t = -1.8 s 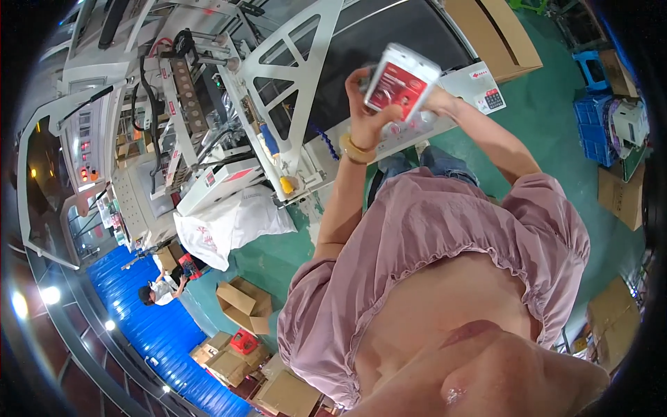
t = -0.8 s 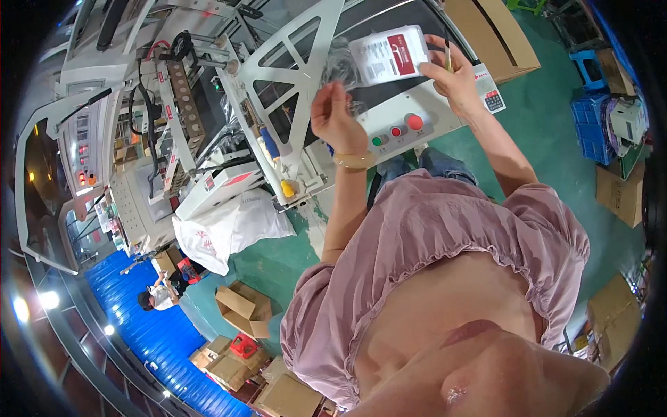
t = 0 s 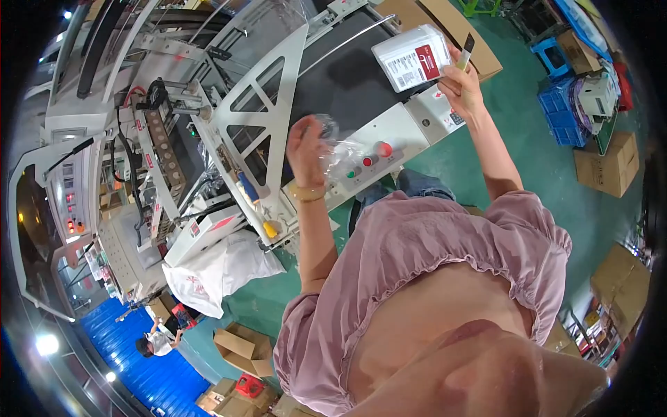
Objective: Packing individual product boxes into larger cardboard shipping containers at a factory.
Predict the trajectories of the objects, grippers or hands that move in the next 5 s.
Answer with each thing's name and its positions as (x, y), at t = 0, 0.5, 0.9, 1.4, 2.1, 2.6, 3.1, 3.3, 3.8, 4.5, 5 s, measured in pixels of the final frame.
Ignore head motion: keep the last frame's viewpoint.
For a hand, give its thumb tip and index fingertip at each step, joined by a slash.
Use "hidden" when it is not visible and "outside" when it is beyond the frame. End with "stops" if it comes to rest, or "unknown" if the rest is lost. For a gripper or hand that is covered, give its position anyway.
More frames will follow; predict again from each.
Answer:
clear cotton swab box with red label: (413, 58) (413, 99) (371, 89) (342, 87) (369, 106) (345, 46) (333, 29) hidden hidden hidden hidden
crumpled clear plastic film: (336, 151) (393, 174) (379, 156) (365, 155) (309, 132) (306, 115) (268, 252) (255, 273) (195, 302) hidden hidden
small utility knife: (465, 54) (477, 79) (422, 74) (431, 62) (392, 34) (373, 22) (365, 102) (362, 130) hidden hidden hidden
left hand: (307, 126)/(309, 118) (385, 125)/(382, 103) (381, 125)/(339, 95) (361, 122)/(315, 99) (342, 130)/(369, 130) (304, 129)/(290, 115) (248, 257)/(248, 249) (249, 281)/(246, 277) (201, 305)/(199, 305) (200, 279)/(201, 276) (308, 291)/(309, 283)
right hand: (444, 70)/(440, 47) (445, 106)/(435, 50) (400, 97)/(398, 57) (403, 74)/(396, 67) (385, 66)/(385, 87) (358, 27)/(362, 26) (349, 54)/(355, 43) (358, 133)/(354, 125) (337, 127)/(338, 113) (380, 257)/(388, 252) (389, 339)/(389, 338)

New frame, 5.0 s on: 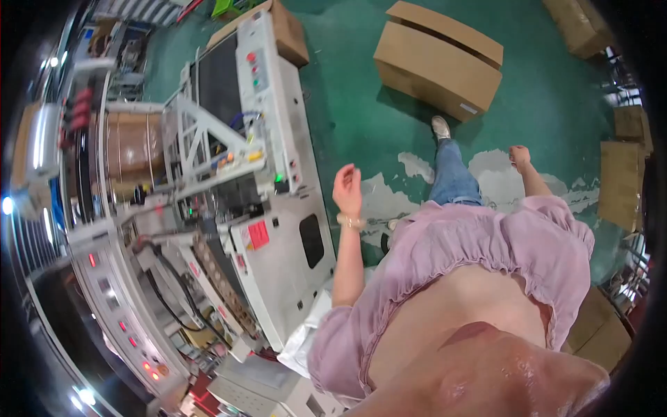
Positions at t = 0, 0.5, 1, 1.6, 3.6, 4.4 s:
cardboard carton full of swab boxes: (438, 63) (438, 63) (437, 67) (448, 86) outside (218, 7)
left hand: (353, 173)/(345, 167) (379, 80)/(382, 87) (384, 44)/(381, 53) (391, 65)/(392, 71) outside/(229, 2) outside/(240, 4)
right hand: (508, 148)/(507, 149) (505, 85)/(514, 97) (503, 91)/(507, 102) (525, 104)/(526, 111) outside outside

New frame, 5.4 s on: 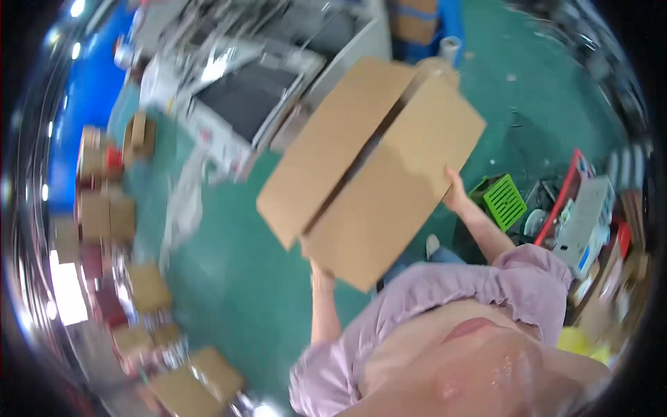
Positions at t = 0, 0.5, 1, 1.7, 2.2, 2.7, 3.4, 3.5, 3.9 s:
cardboard carton full of swab boxes: (370, 167) (339, 139) (370, 160) (345, 153) (341, 144) (337, 145) (342, 143) (348, 127) (336, 155)
left hand: (306, 247)/(320, 238) (276, 206)/(288, 197) (390, 250)/(371, 221) (387, 190)/(393, 192) (389, 184)/(392, 183) (401, 181)/(408, 180) (367, 163)/(360, 165) (346, 183)/(340, 184) (300, 260)/(305, 255)
right hand: (446, 169)/(432, 166) (404, 124)/(393, 132) (492, 120)/(499, 109) (412, 182)/(404, 172) (307, 90)/(303, 87) (279, 106)/(270, 97) (326, 106)/(310, 107) (349, 54)/(336, 53) (425, 70)/(422, 66)

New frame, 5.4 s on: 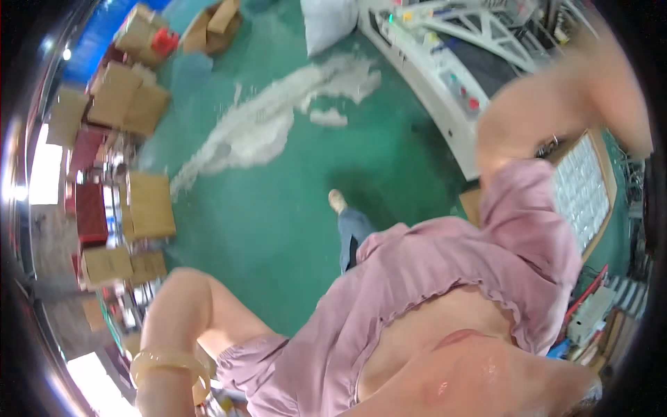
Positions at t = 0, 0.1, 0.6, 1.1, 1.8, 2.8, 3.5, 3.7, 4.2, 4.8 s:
left hand: outside/(100, 403) (111, 374)/(56, 319) (200, 65)/(211, 59) (207, 137)/(208, 143) (194, 24)/(196, 26) (209, 19)/(210, 21) (214, 13)/(214, 17) outside/(222, 2) (219, 13)/(218, 17) (226, 3)/(227, 6)

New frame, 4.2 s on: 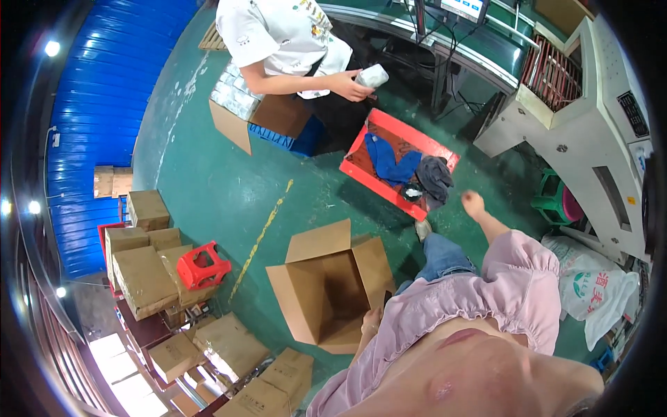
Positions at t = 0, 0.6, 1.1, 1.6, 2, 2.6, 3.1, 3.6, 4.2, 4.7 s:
left hand: (380, 306)/(378, 308) (372, 275)/(373, 275) (362, 275)/(362, 275) (370, 274)/(371, 273) (366, 275)/(367, 277) (365, 265)/(364, 263) (337, 293)/(337, 292) (331, 313)/(332, 317) (261, 267)/(264, 268) (228, 255)/(229, 254)
right hand: (463, 197)/(462, 198) (455, 221)/(455, 219) (469, 272)/(470, 274) (460, 250)/(460, 250) (468, 254)/(468, 255) (478, 226)/(476, 225) (469, 227)/(468, 229) (389, 225)/(390, 226) (229, 199)/(231, 196) (126, 145)/(119, 155)

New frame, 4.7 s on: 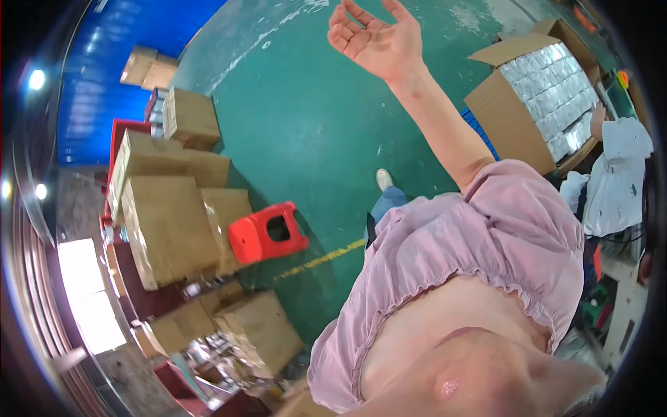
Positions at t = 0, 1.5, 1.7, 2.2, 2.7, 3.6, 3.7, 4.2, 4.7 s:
open cardboard carton of wrapped swab boxes: (542, 99) (542, 99) (542, 99) (542, 99) (542, 99) (544, 100) (542, 103) (531, 106) (512, 104)
left hand: (352, 258)/(350, 255) outside outside outside outside (559, 62)/(565, 69) (555, 61)/(561, 68) (515, 45)/(526, 49) (520, 50)/(512, 58)
right hand: outside outside outside outside outside (505, 56)/(496, 61) (498, 60)/(492, 65) (486, 83)/(475, 89) (444, 64)/(444, 72)

